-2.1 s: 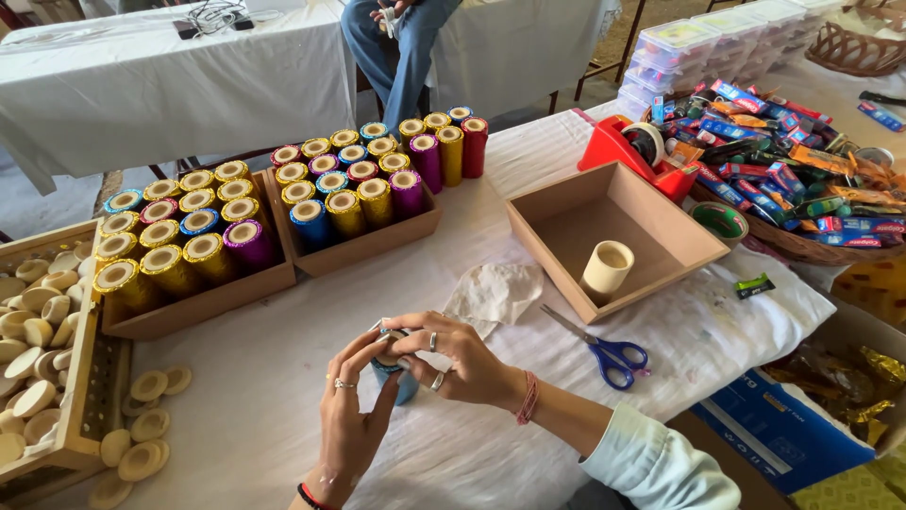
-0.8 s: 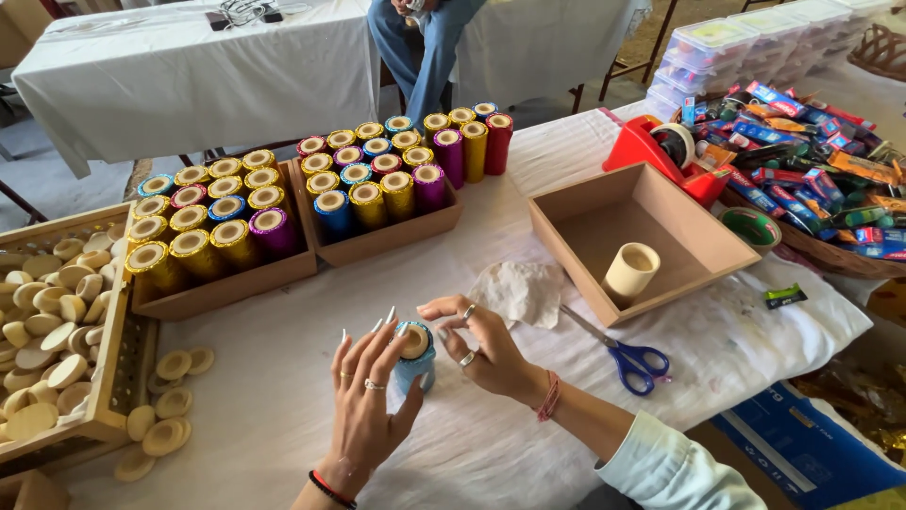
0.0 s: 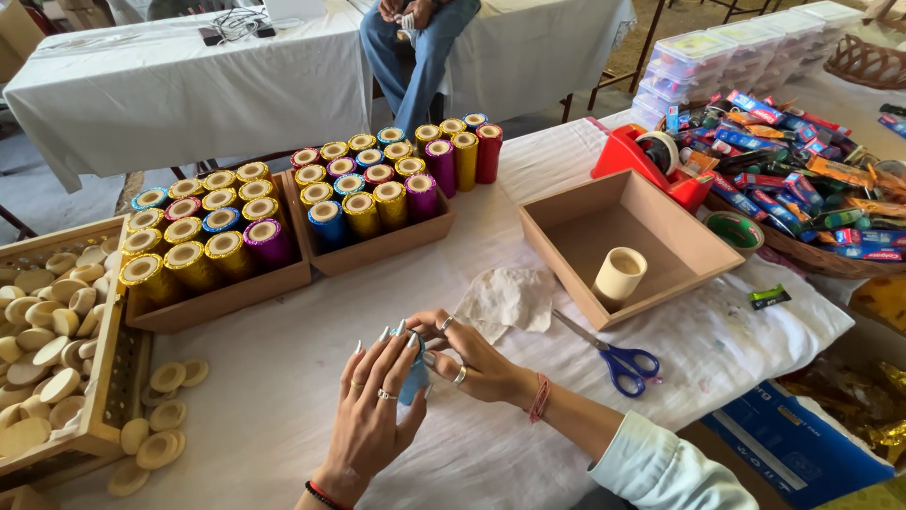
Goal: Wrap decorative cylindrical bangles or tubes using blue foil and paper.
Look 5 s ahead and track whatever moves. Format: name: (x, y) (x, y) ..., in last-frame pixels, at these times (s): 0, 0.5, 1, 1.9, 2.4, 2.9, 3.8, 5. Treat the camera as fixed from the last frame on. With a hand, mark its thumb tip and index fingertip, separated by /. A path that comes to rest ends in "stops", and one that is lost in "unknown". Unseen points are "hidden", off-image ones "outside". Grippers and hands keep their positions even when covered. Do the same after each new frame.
left hand: (424, 389)/(411, 340) (421, 388)/(407, 339) (421, 391)/(412, 338) (422, 392)/(416, 339) (421, 392)/(412, 340) (430, 388)/(415, 339) (453, 426)/(336, 373) (435, 405)/(386, 325)
right hand: (428, 357)/(410, 324) (422, 367)/(407, 321) (409, 388)/(405, 329) (410, 389)/(405, 330) (408, 387)/(408, 331) (407, 391)/(407, 341) (405, 388)/(409, 338) (400, 394)/(403, 343)

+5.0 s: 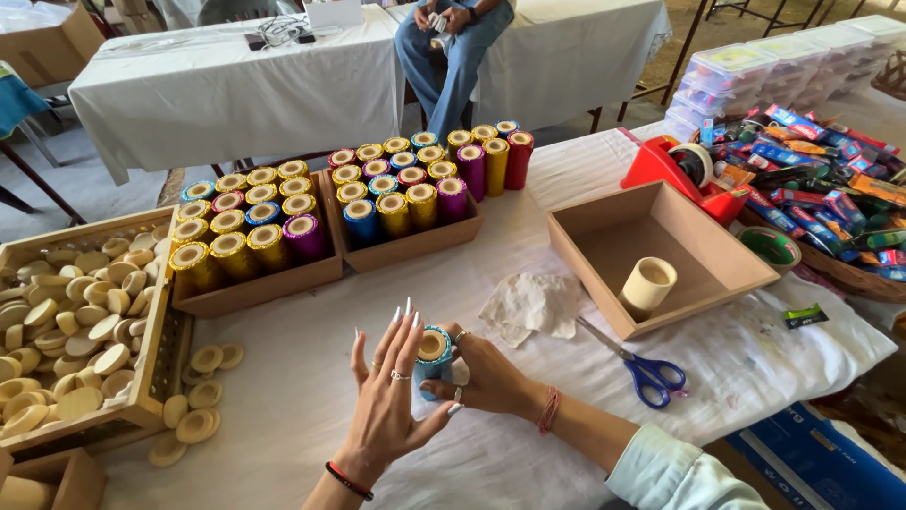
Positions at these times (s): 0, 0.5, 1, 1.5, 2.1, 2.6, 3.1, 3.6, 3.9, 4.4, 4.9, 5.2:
blue foil-wrapped tube: (435, 361) (433, 361) (480, 256) (562, 87) (543, 111) (548, 117) (510, 76) (504, 173) (500, 182) (559, 153) (540, 157) (537, 156)
white wiping cloth: (531, 306) (531, 306) (531, 306) (531, 306) (480, 183) (458, 291) (462, 291) (462, 295) stops
left hand: (458, 401)/(414, 321) (456, 401)/(422, 328) (454, 400)/(418, 332) (443, 396)/(452, 364) (487, 228)/(488, 204) (490, 320)/(486, 311) (488, 323)/(482, 312) (488, 324)/(484, 310) (487, 325)/(484, 312) (489, 326)/(484, 311) (490, 334)/(485, 316) (488, 335)/(481, 319)
right hand: (424, 389)/(429, 340) (423, 390)/(425, 336) (470, 267)/(483, 238) (552, 76)/(579, 67) (532, 114)/(547, 100) (538, 121)/(554, 108) (500, 82)/(514, 60) (503, 185)/(504, 165) (496, 193)/(505, 175) (553, 161)/(564, 149) (536, 167)/(552, 142) (535, 166)/(547, 142)

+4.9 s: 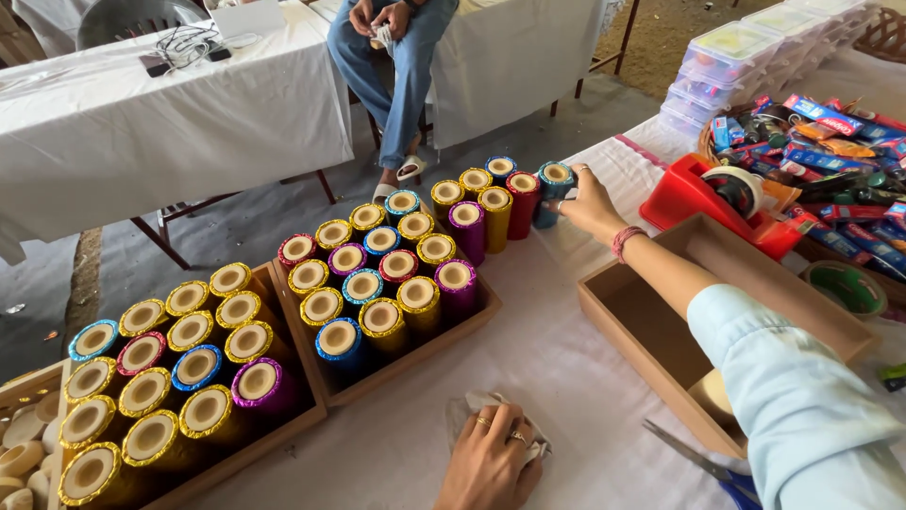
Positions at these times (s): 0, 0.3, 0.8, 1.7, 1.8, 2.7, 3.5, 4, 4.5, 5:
blue foil-wrapped tube: (552, 194) (549, 193) (549, 191) (611, 279) stops
white wiping cloth: (487, 415) (486, 414) (487, 412) outside outside outside outside outside outside outside
left hand: (534, 463)/(523, 437) (531, 465)/(519, 442) (532, 461)/(520, 436) (481, 489)/(493, 461) (475, 503)/(474, 458) outside outside outside outside outside
right hand: (546, 204)/(562, 170) (546, 204)/(557, 172) (550, 209)/(568, 162) (456, 505)/(444, 437) outside/(437, 480) outside outside outside outside outside

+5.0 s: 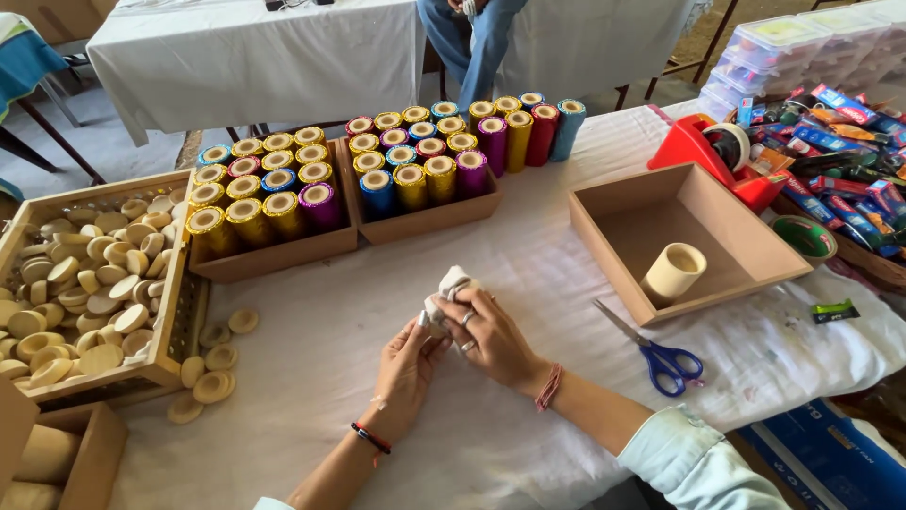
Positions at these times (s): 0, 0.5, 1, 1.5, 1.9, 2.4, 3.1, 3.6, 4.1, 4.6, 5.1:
white wiping cloth: (447, 299) (441, 324) (440, 303) (452, 343) (444, 298) (469, 321) (448, 317) (443, 312) (449, 318) (444, 324) (449, 316)
right hand: (446, 326)/(433, 300) (448, 341)/(443, 319) (457, 337)/(448, 317) (459, 330)/(454, 314) (461, 339)/(448, 331) (480, 310)/(472, 300) (454, 333)/(455, 313) (454, 336)/(447, 314) (462, 322)/(451, 306) (456, 335)/(443, 313) (470, 332)/(446, 317)

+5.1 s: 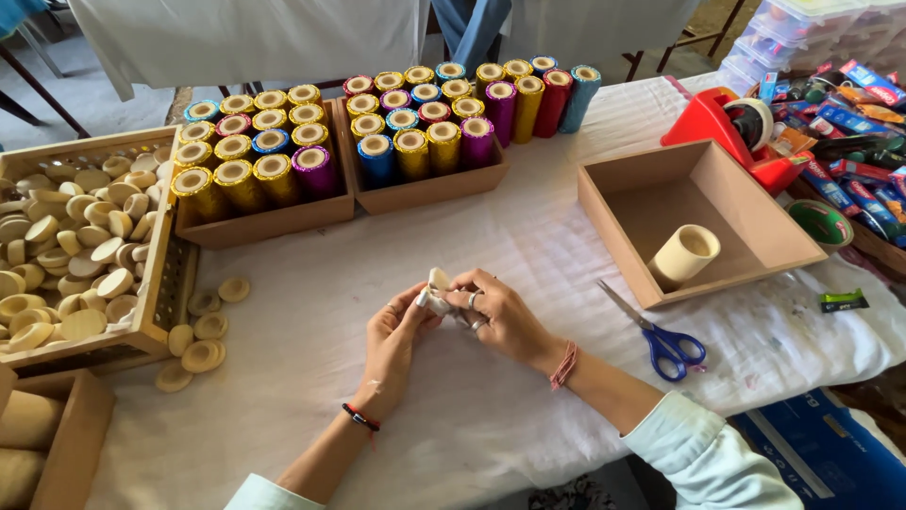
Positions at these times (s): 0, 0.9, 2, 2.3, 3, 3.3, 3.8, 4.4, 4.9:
white wiping cloth: (444, 296) (463, 314) (457, 304) (458, 308) (464, 316) (464, 322) (464, 324) (462, 335) (446, 293)
round wooden disc: (429, 297) (435, 301) (441, 307) (443, 304) (443, 305) (445, 308) (446, 305) (432, 301) (427, 302)
left hand: (421, 304)/(428, 289) (439, 317)/(432, 292) (433, 311)/(447, 308) (437, 314)/(441, 298) (441, 313)/(438, 298) (447, 323)/(434, 298) (444, 319)/(434, 296) (441, 319)/(430, 287) (420, 300)/(437, 289)
right hand: (466, 314)/(442, 298) (467, 285)/(449, 283) (462, 303)/(453, 291) (462, 305)/(449, 291) (460, 305)/(446, 289) (464, 305)/(447, 292) (471, 312)/(449, 291) (463, 310)/(441, 305) (465, 323)/(438, 309)

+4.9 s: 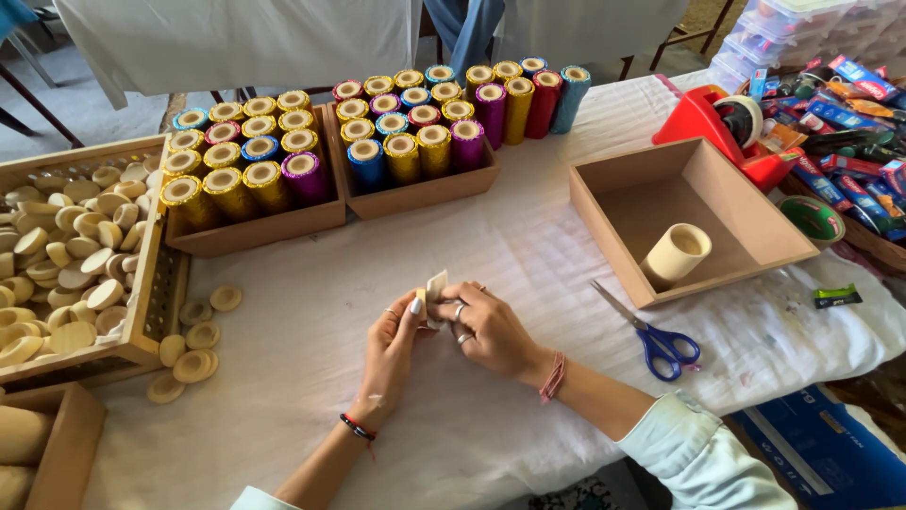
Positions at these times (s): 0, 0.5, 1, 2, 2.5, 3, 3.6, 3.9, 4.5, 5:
white wiping cloth: (439, 296) (450, 327) (458, 329) (421, 293) (428, 304) (450, 317) (429, 315) (435, 317) (456, 328) (468, 340)
round wooden disc: (420, 305) (419, 298) (430, 306) (416, 301) (418, 304) (430, 302) (416, 294) (419, 304) (429, 309) (444, 314)
left hand: (414, 303)/(431, 292) (418, 313)/(414, 285) (428, 316)/(430, 290) (414, 310)/(414, 279) (416, 311)/(412, 287) (428, 318)/(419, 287) (419, 311)/(413, 288) (430, 320)/(421, 289) (434, 331)/(424, 296) (448, 335)/(433, 302)
right hand: (459, 325)/(432, 312) (453, 322)/(429, 309) (462, 308)/(443, 305) (459, 321)/(423, 289) (457, 319)/(429, 291) (456, 313)/(434, 301) (440, 325)/(427, 305) (447, 318)/(427, 304) (451, 299)/(437, 296) (452, 298)/(444, 317)

